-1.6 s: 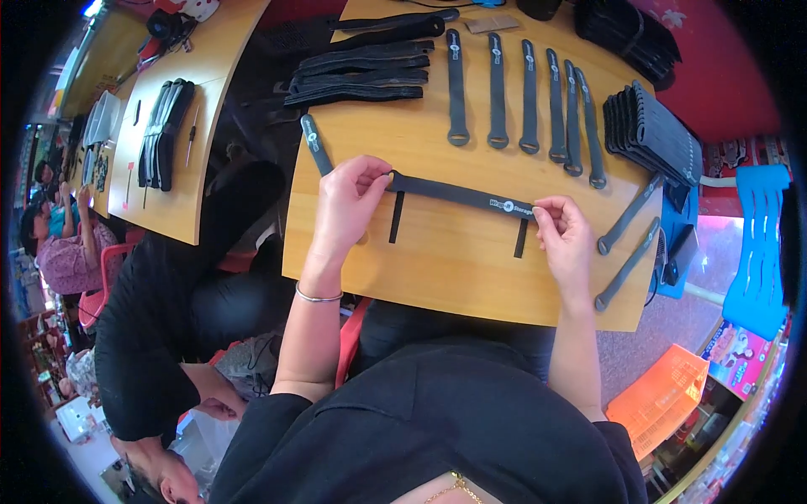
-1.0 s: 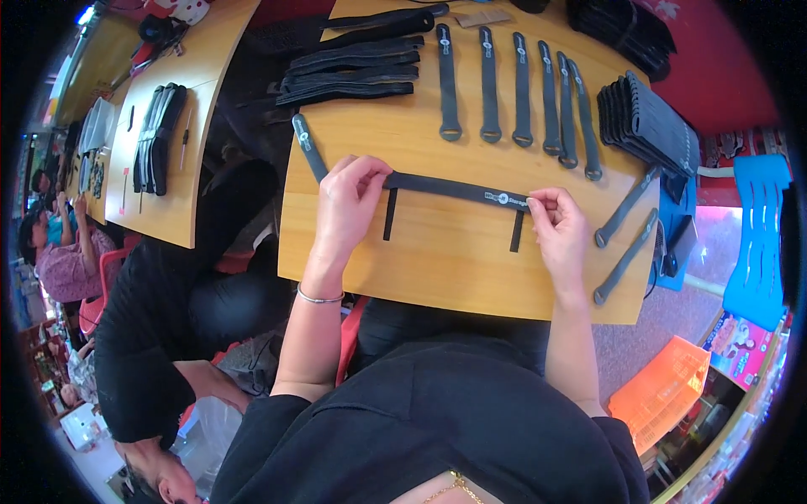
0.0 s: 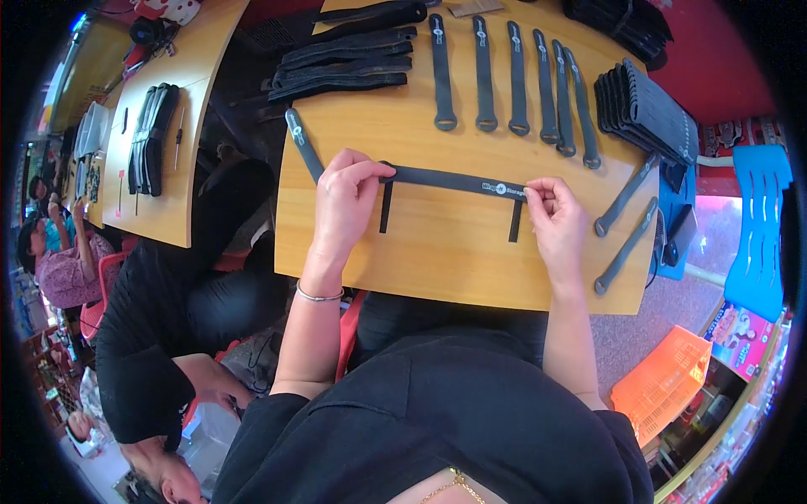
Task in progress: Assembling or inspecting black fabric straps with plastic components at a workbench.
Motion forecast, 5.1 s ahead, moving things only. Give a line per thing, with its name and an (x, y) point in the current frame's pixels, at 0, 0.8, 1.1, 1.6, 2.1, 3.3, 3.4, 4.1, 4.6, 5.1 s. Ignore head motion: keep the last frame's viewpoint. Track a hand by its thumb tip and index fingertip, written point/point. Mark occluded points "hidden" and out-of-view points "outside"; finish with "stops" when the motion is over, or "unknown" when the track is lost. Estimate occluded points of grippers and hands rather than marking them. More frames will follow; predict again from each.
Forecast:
black strap with ring and white logo: (628, 247) (628, 247) (628, 247) (628, 247) (628, 247) (628, 247) (628, 247) (626, 265) (509, 303) (473, 232)
left hand: (377, 174)/(390, 167) (378, 176)/(391, 168) (379, 177)/(391, 170) (434, 216)/(448, 174) (451, 224)/(450, 176) (468, 253)/(477, 208) (470, 261)/(481, 218) (486, 310)/(504, 289) (499, 287)/(503, 278) (400, 217)/(404, 201)
right hand: (533, 188)/(534, 185) (531, 191)/(537, 188) (533, 191)/(539, 188) (490, 215)/(495, 177) (479, 236)/(508, 186) (551, 272)/(559, 247) (567, 273)/(572, 251) (618, 284)/(624, 274) (526, 307)/(528, 290) (544, 251)/(542, 240)

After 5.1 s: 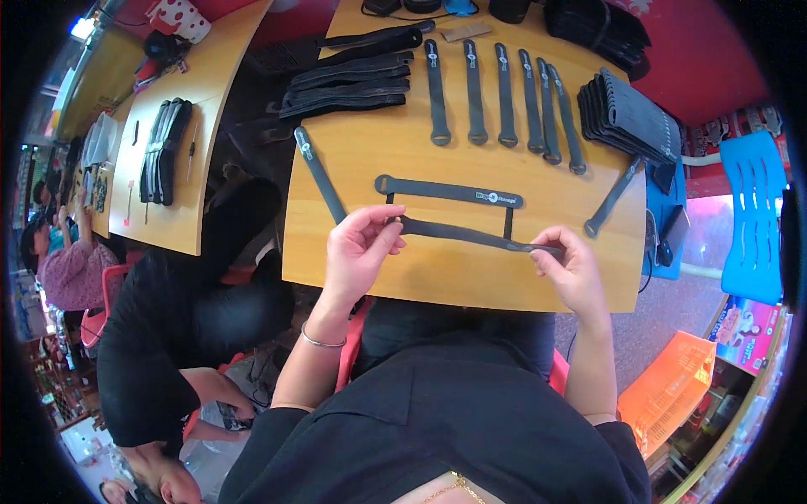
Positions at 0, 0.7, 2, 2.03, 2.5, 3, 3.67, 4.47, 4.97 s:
black strap with ring and white logo: (469, 236) (453, 201) (449, 195) stops
left hand: (402, 223)/(405, 209) (381, 188)/(382, 179) stops
right hand: (537, 252)/(534, 242) (530, 211)/(531, 201) (525, 204)/(535, 202) stops

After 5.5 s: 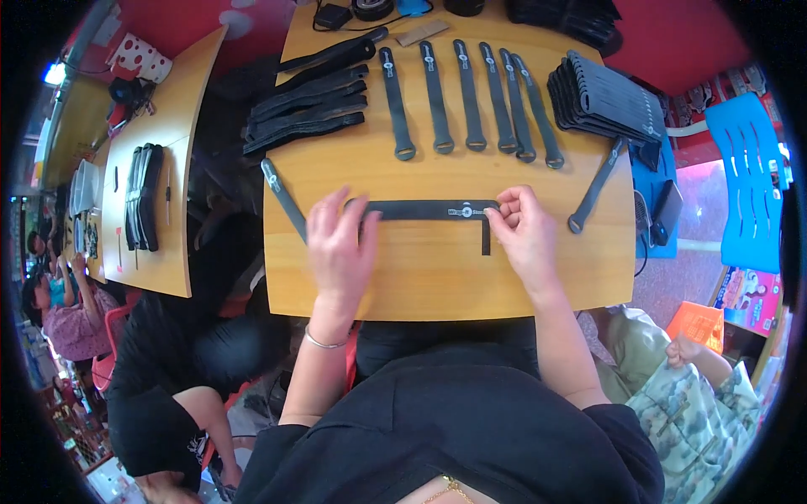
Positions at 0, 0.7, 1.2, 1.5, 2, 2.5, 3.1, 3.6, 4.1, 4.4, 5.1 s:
black strap with ring and white logo: (422, 212) (420, 208) (420, 207) (411, 211) (452, 207) (423, 210) stops
thin wooden skewer: hidden (619, 225) (606, 257) (564, 233) (487, 212) (373, 217) (335, 214) (356, 238) (373, 258) stops
left hand: (372, 211)/(365, 198) (609, 260)/(597, 212) (589, 230)/(602, 218) (524, 208)/(542, 187) (414, 196)/(435, 167) (320, 201)/(329, 180) (279, 201)/(288, 187) (413, 233)/(423, 218) (455, 244)/(457, 211) stops

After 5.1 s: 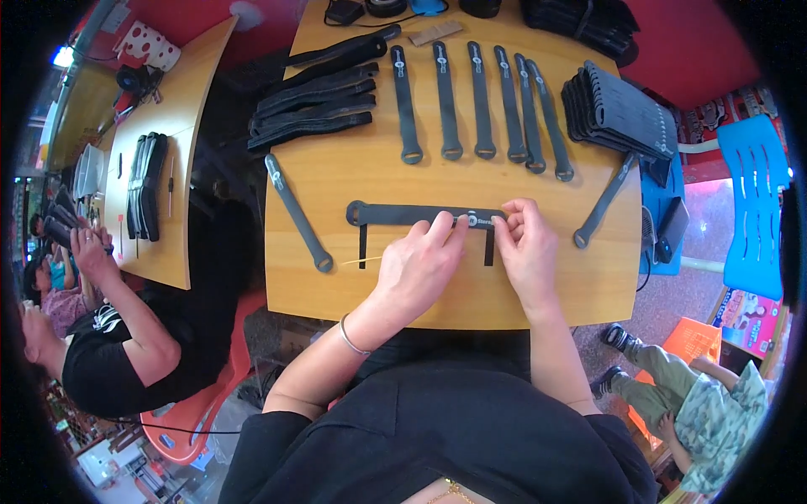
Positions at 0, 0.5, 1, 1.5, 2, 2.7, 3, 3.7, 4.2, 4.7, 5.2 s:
thin wooden skewer: (375, 258) (377, 259) (436, 280) (428, 305) (434, 313) (617, 262) (634, 251) (702, 155) hidden hidden hidden
left hand: (459, 250)/(463, 217) (461, 250)/(461, 220) (518, 347)/(498, 339) (502, 391)/(490, 378) (497, 392)/(485, 380) (425, 302)/(436, 298) (410, 281)/(419, 269) (410, 275)/(417, 266) (417, 279)/(422, 268) (418, 283)/(421, 270) (351, 193)/(358, 188)
right hand: (502, 216)/(512, 206) (506, 218)/(512, 208) (453, 269)/(423, 259) (426, 319)/(398, 258) (428, 316)/(403, 262) (637, 238)/(639, 219) (657, 231)/(657, 219) (727, 127)/(724, 107) (572, 43)/(566, 39) (552, 7)/(542, 1) (344, 128)/(345, 108)

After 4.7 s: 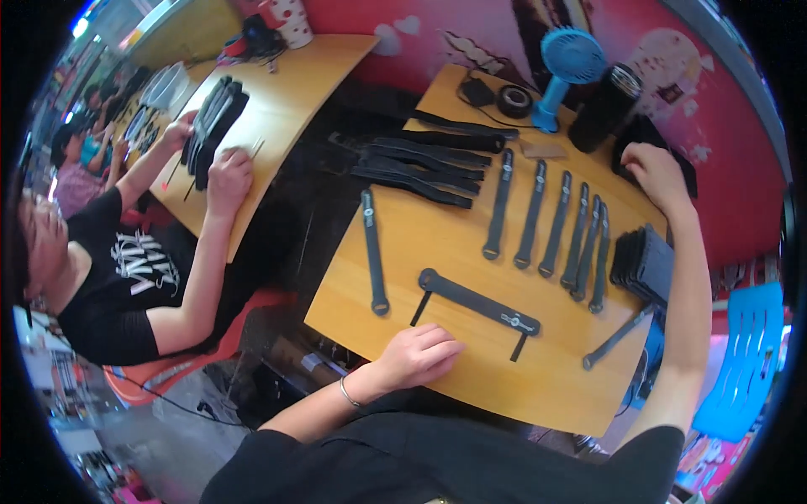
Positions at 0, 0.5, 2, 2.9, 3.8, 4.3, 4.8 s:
left hand: (453, 352)/(462, 342) (449, 266)/(455, 264) (448, 274)/(449, 261) (452, 302)/(458, 283) (444, 295)/(452, 276) (446, 298)/(446, 271) (441, 295)/(441, 276)
right hand: (637, 164)/(633, 156) (490, 227)/(495, 212) (575, 324)/(574, 317) (572, 320)/(571, 314) (568, 318)/(567, 312) (567, 328)/(567, 322) (534, 328)/(544, 309)

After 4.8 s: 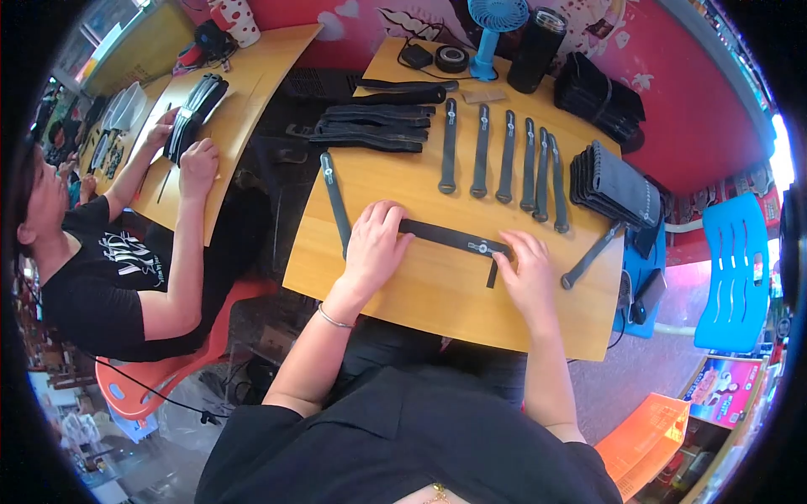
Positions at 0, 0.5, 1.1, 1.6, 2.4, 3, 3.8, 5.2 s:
black strap with ring and white logo: (338, 208) (338, 208) (338, 208) (338, 208) (409, 229) (459, 257) (451, 260) (444, 248)
left hand: (409, 234)/(405, 213) (417, 243)/(419, 214) (400, 235)/(390, 208) (343, 205)/(314, 188) (381, 248)/(384, 240) (409, 272)/(410, 266) (385, 246)/(384, 242) (383, 227)/(385, 224)
right hand: (505, 252)/(510, 232) (502, 259)/(507, 239) (499, 263)/(497, 251) (514, 254)/(512, 247) (508, 253)/(511, 229) (500, 245)/(493, 235) (517, 272)/(514, 256) (513, 262)/(514, 251)

